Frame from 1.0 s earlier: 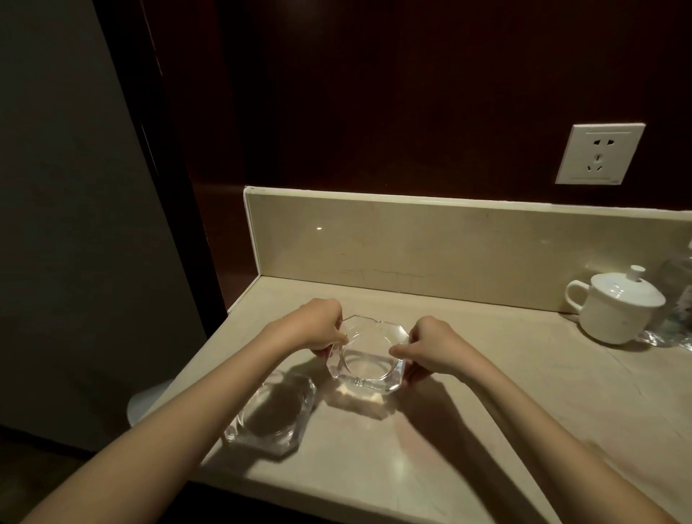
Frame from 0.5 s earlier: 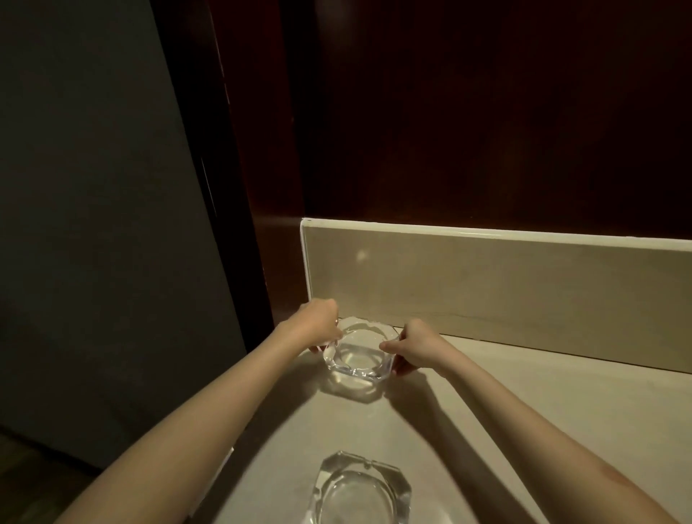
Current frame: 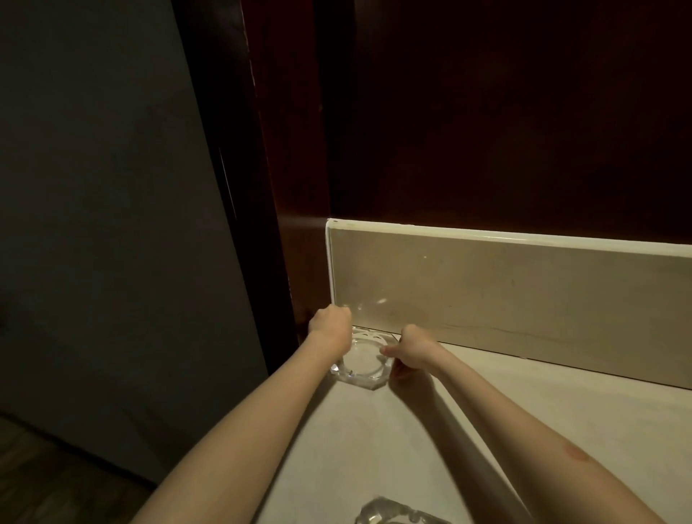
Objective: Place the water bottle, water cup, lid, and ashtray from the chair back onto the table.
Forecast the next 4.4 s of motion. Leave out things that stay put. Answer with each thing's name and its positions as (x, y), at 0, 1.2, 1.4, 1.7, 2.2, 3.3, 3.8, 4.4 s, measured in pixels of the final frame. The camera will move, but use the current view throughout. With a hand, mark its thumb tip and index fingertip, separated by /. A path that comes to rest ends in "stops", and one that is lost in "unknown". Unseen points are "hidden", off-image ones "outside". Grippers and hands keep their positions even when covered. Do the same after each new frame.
clear glass ashtray: (364, 358) (357, 344) (351, 344) stops
clear glass ashtray: (398, 516) (398, 516) (398, 516) (398, 516) outside (425, 371) (418, 362) (412, 356)
left hand: (334, 329)/(338, 320) (343, 373)/(336, 372) (357, 401)/(347, 400) (364, 453)/(350, 455) outside (408, 358)/(393, 356) (392, 343)/(386, 328) (366, 376)/(354, 368)
right hand: (380, 347)/(403, 352) (380, 348)/(398, 362) (402, 375)/(416, 386) (423, 442)/(444, 463) outside (454, 370)/(473, 384) (435, 363)/(455, 372) (430, 355)/(454, 362)

